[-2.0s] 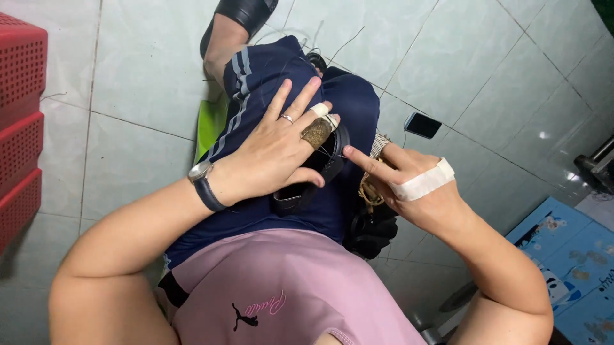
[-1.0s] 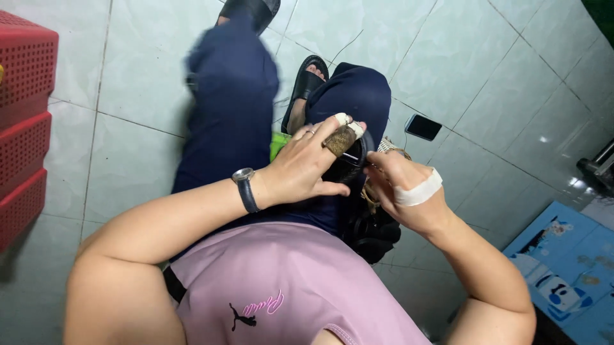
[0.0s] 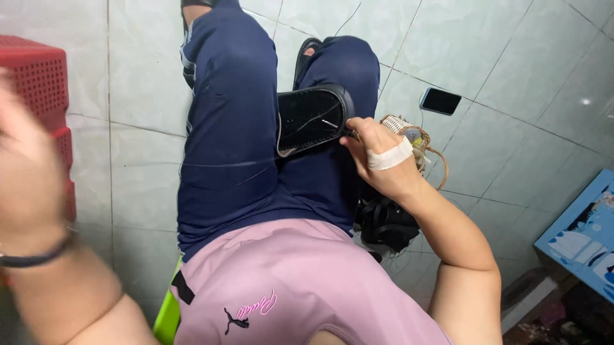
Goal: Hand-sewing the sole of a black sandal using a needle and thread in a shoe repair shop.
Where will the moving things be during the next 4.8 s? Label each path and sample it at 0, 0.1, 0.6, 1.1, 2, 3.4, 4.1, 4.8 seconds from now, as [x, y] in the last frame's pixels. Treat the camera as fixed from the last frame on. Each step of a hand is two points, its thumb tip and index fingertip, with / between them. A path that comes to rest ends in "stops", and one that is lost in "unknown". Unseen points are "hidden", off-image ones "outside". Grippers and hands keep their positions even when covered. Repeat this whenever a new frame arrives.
black sandal: [313, 120] [313, 120] [313, 120] [330, 101] [310, 106] stops
black sewing thread: [259, 124] [253, 126] [266, 113] [266, 114] [317, 148] [303, 129] [351, 136] [330, 95]
right hand: [346, 140]/[351, 124] [345, 142]/[350, 127] [346, 144]/[349, 129] [386, 158]/[369, 133] [329, 154]/[321, 149] [601, 179]/[606, 192] [361, 131]/[350, 128] [356, 133]/[342, 124]

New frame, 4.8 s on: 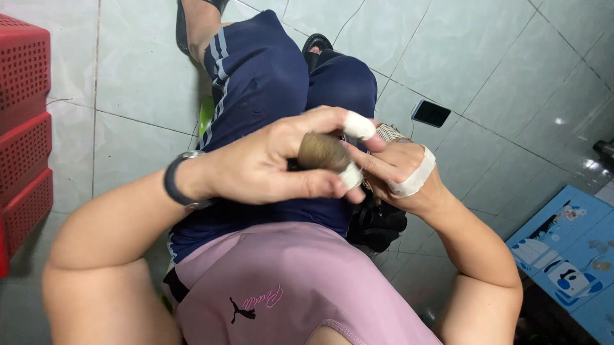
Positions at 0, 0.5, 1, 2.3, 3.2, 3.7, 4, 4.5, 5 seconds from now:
wooden-handled sewing awl: hidden hidden hidden [376, 170] [379, 174] [376, 174] [377, 174] [388, 202] [387, 174]
black sewing thread: [353, 151] [355, 171] hidden [258, 97] stops
left hand: [347, 187]/[356, 189] [352, 181]/[351, 192] [343, 169]/[350, 139] [345, 178]/[327, 140] [346, 179]/[340, 130] [347, 179]/[343, 129] [348, 178]/[343, 129] [350, 177]/[344, 130] [351, 176]/[348, 127]
right hand: [362, 162]/[348, 152] [356, 170]/[351, 159] [359, 168]/[356, 143] [377, 171]/[355, 144] [377, 177]/[362, 150] [367, 180]/[359, 151] [370, 175]/[363, 150] [393, 175]/[369, 158] [372, 175]/[363, 155]

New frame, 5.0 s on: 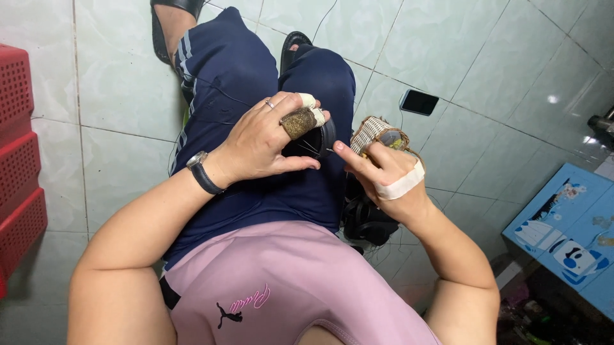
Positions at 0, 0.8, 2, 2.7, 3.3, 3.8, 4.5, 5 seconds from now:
right hand: [351, 165]/[339, 146] [365, 165]/[336, 145] [360, 163]/[337, 144] [367, 171]/[340, 145] [368, 165]/[340, 144] [364, 170]/[337, 145] [367, 168]/[341, 147] [364, 172]/[336, 145]

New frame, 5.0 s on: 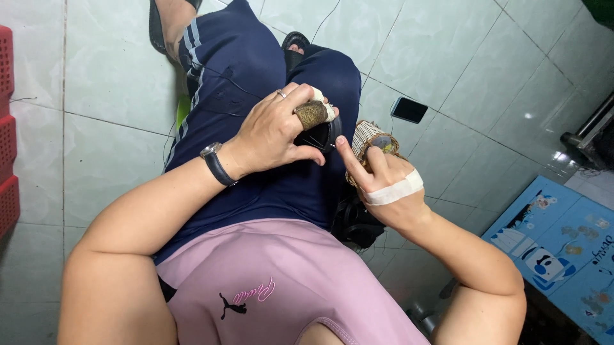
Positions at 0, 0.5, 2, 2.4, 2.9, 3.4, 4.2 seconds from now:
black sandal: [319, 136] [318, 138] [320, 138] [319, 135] [325, 138] [339, 179] [330, 175]
wooden-handled sewing awl: [363, 165] [364, 163] [364, 163] [363, 163] [385, 182] [388, 209] [374, 206]
left hand: [331, 167]/[322, 119] [332, 165]/[323, 119] [332, 164]/[324, 120] [332, 164]/[325, 117] [333, 171]/[344, 114] [335, 216]/[368, 147] [350, 211]/[365, 153]
right hand: [363, 171]/[339, 143] [366, 165]/[343, 143] [370, 168]/[343, 143] [367, 169]/[341, 140] [379, 170]/[384, 141] [389, 219]/[391, 189] [345, 205]/[394, 164]

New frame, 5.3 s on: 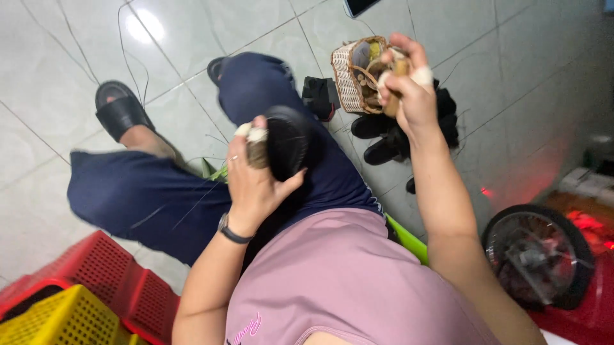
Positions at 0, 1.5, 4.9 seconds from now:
black sandal: [286, 144] [238, 152] hidden
wooden-handled sewing awl: [395, 86] [315, 103] [315, 103]
left hand: [304, 168]/[261, 120] [258, 170]/[222, 139] unknown
right hand: [383, 81]/[387, 43] [332, 128]/[329, 134] [395, 45]/[376, 54]

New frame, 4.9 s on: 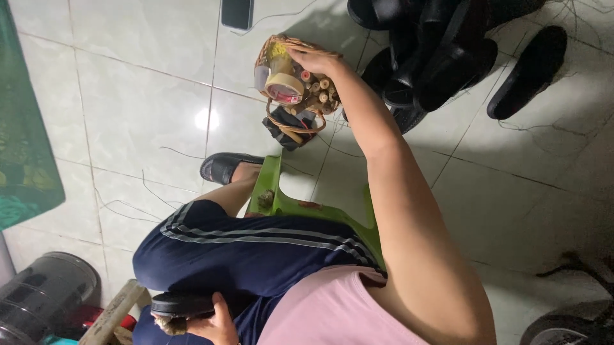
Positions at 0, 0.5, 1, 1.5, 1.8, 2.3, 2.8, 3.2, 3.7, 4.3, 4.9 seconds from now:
black sandal: hidden [191, 306] [193, 304] [199, 303] [206, 300] [204, 298] [200, 306] [201, 305] [193, 313] [190, 316] [196, 311]
red-handled pliers: hidden hidden hidden hidden hidden [243, 152] [190, 329] [194, 324] [181, 320] [168, 331] [170, 329]
right hand: [286, 48]/[296, 51] [285, 49]/[303, 50] [288, 44]/[296, 67] [289, 52]/[295, 67] [295, 50]/[292, 73] [247, 159]/[245, 142] [191, 339]/[179, 323] [188, 321]/[189, 318] [186, 328]/[188, 315] [175, 337]/[178, 325] [178, 339]/[182, 323]

